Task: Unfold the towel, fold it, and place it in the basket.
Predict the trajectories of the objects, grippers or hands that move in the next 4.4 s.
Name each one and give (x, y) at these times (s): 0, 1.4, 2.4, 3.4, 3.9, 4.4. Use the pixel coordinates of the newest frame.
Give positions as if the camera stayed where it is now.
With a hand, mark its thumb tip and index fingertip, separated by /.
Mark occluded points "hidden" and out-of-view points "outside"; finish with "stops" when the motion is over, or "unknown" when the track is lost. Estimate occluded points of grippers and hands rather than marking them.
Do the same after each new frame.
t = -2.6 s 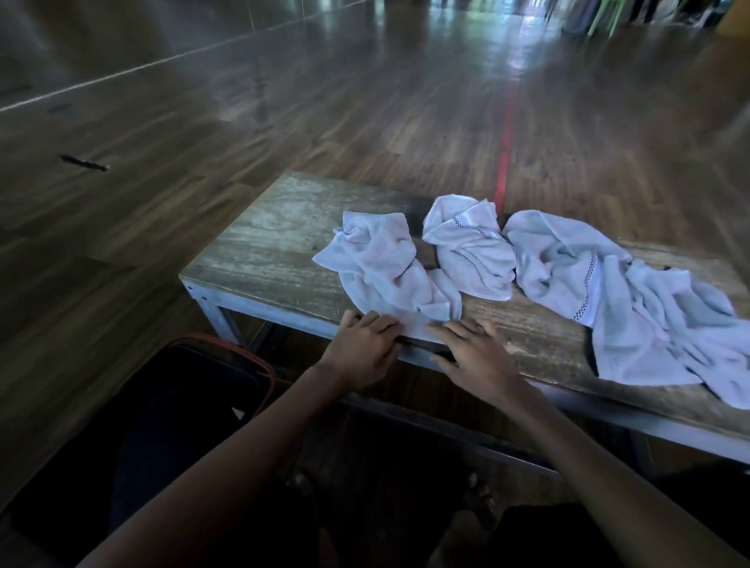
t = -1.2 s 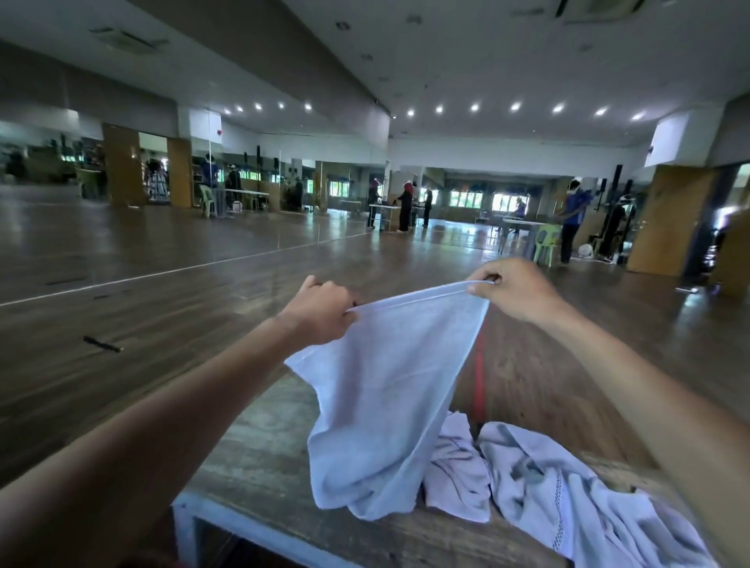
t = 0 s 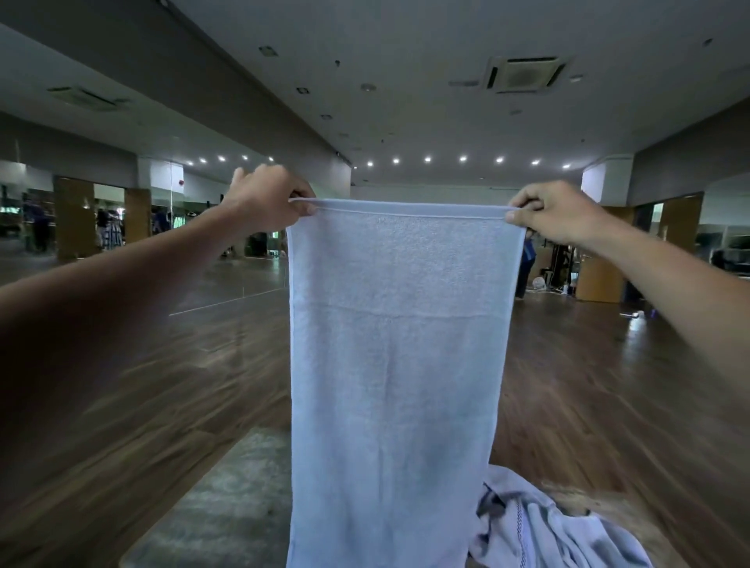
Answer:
white towel with checkered stripe: (396, 386) (393, 548) (393, 553) stops
left hand: (312, 200)/(313, 199) (312, 497)/(320, 500) outside outside outside outside
right hand: (504, 215)/(504, 214) (487, 506)/(478, 504) outside outside outside outside

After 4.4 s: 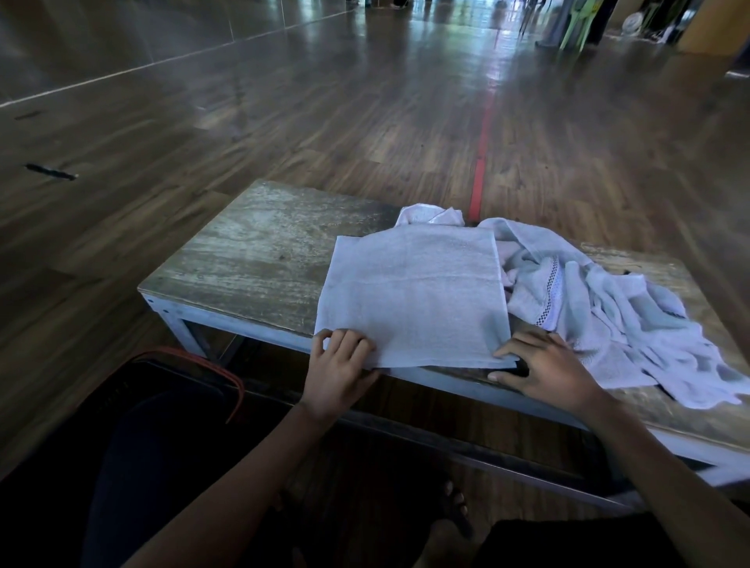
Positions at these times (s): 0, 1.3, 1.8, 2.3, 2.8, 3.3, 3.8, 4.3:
white towel with checkered stripe: (414, 299) (429, 224) (453, 128) (474, 146) (491, 174) (452, 355) (444, 355) (440, 350)
left hand: (379, 366)/(367, 349) (303, 176)/(297, 189) outside outside (364, 38)/(365, 41) (333, 358)/(329, 358) (346, 306)/(351, 304) (352, 297)/(354, 298)
right hand: (490, 378)/(498, 361) (580, 199)/(575, 192) outside outside/(747, 0) (723, 83)/(695, 87) (610, 411)/(601, 405) (553, 332)/(542, 324) (529, 315)/(517, 314)

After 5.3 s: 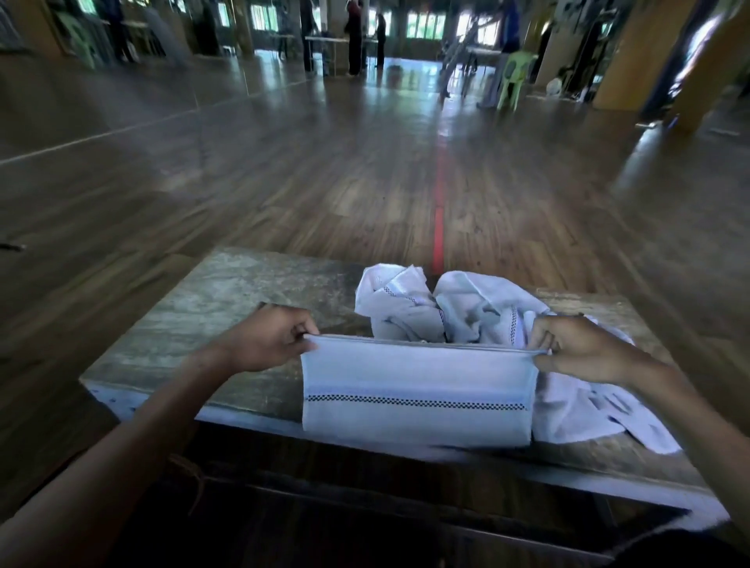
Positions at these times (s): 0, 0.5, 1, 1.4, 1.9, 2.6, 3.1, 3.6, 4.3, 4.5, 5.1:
white towel with checkered stripe: (418, 392) (427, 333) (417, 395) (413, 394) (413, 394) (413, 394) (397, 399) (374, 398) (391, 396) (389, 392) (388, 402)
left hand: (313, 344)/(316, 341) (313, 343)/(316, 338) (313, 429)/(313, 421) (399, 385)/(381, 349) (378, 383)/(361, 357) (332, 383)/(318, 355) (305, 410)/(294, 424) (293, 404)/(283, 410) (360, 393)/(356, 385) (404, 442)/(406, 438) (419, 470)/(408, 447)
right hand: (539, 363)/(536, 357) (554, 370)/(551, 359) (532, 470)/(523, 447) (444, 395)/(446, 372) (439, 411)/(461, 369) (447, 402)/(483, 360) (347, 335)/(337, 331) (321, 341)/(314, 343) (418, 328)/(410, 323) (449, 366)/(439, 366) (448, 364)/(447, 363)

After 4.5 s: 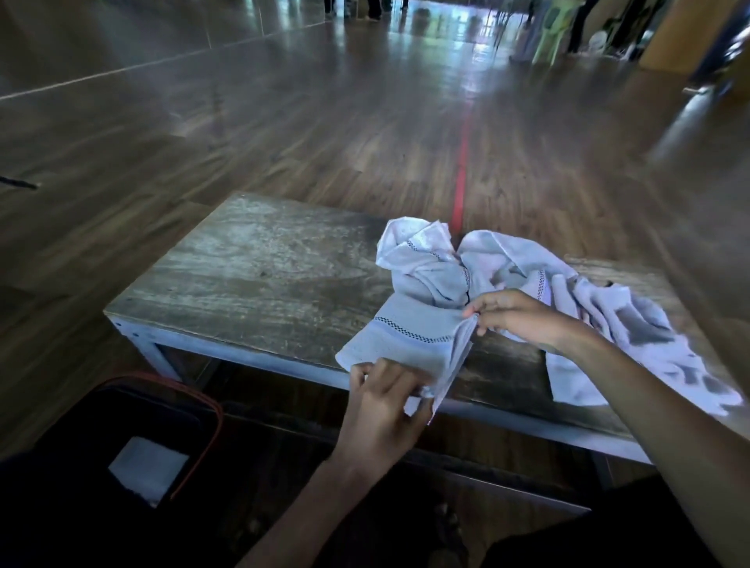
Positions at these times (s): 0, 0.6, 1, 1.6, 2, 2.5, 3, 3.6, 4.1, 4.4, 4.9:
white towel with checkered stripe: (410, 345) (408, 355) (411, 364) (400, 373) (422, 372) (435, 369) (436, 371) (430, 366) (434, 356) stops
left hand: (427, 392)/(429, 388) (438, 420)/(428, 398) (419, 339)/(422, 319) (368, 367)/(350, 363) (410, 361)/(400, 334) (397, 320)/(398, 315) (391, 313)/(392, 317) (389, 317)/(389, 317) (376, 379)/(383, 385) (415, 411)/(415, 399) (416, 400)/(412, 394)
right hand: (475, 323)/(465, 323) (471, 323)/(469, 322) (429, 374)/(449, 344) (426, 347)/(425, 322) (428, 376)/(441, 329) (467, 326)/(468, 317) (470, 319)/(469, 318) (436, 344)/(445, 318) (401, 340)/(410, 306) (395, 353)/(404, 313) (400, 345)/(405, 312)

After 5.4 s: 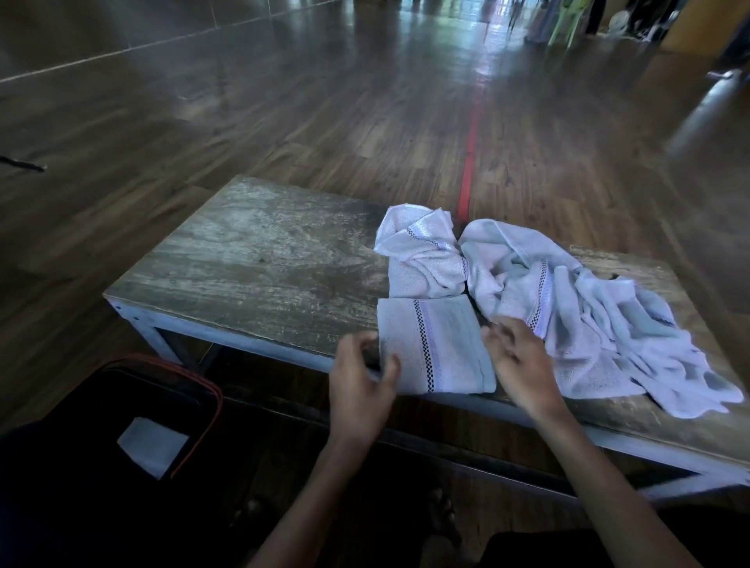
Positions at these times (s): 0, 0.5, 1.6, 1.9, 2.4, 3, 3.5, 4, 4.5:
white towel with checkered stripe: (434, 345) (431, 345) (431, 345) (431, 345) (420, 341) (122, 342) outside (97, 456) (123, 462)
left hand: (393, 349)/(374, 334) (445, 354)/(429, 329) (417, 346)/(395, 307) (397, 331)/(372, 310) (379, 321)/(367, 317) (13, 352)/outside outside (53, 486)/(31, 477) (94, 493)/(77, 483)
right hand: (480, 331)/(483, 317) (477, 372)/(478, 369) (444, 337)/(447, 312) (468, 331)/(483, 326) (458, 314)/(458, 306) (188, 266)/(156, 239) (51, 377)/(1, 372) (127, 412)/(107, 410) (149, 426)/(133, 425)

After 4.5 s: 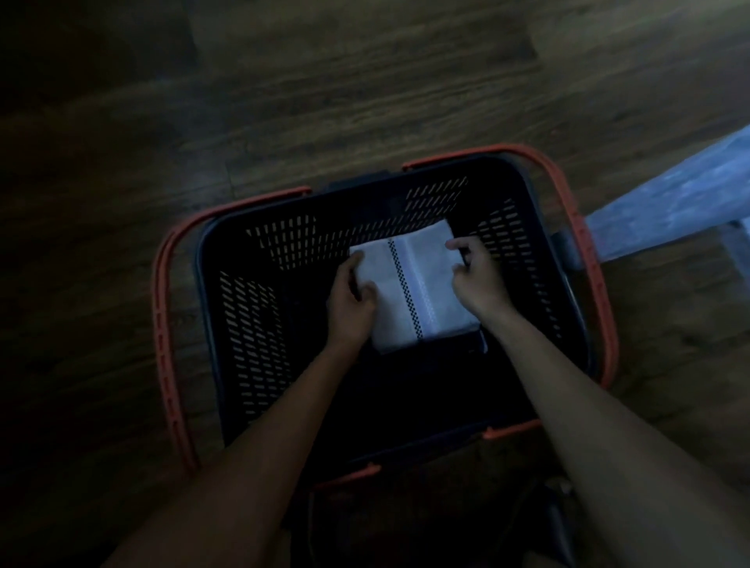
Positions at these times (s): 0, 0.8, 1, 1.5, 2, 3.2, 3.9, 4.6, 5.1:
white towel with checkered stripe: (412, 286) (432, 284) (432, 284) (432, 284) (432, 284) (432, 284) (432, 284) hidden hidden
left hand: (367, 286)/(361, 255) (399, 299)/(379, 258) (396, 300)/(377, 258) (500, 239)/(446, 203) unknown
right hand: (459, 268)/(445, 247) (414, 285)/(440, 241) (415, 290)/(438, 240) (695, 295)/(733, 188) unknown

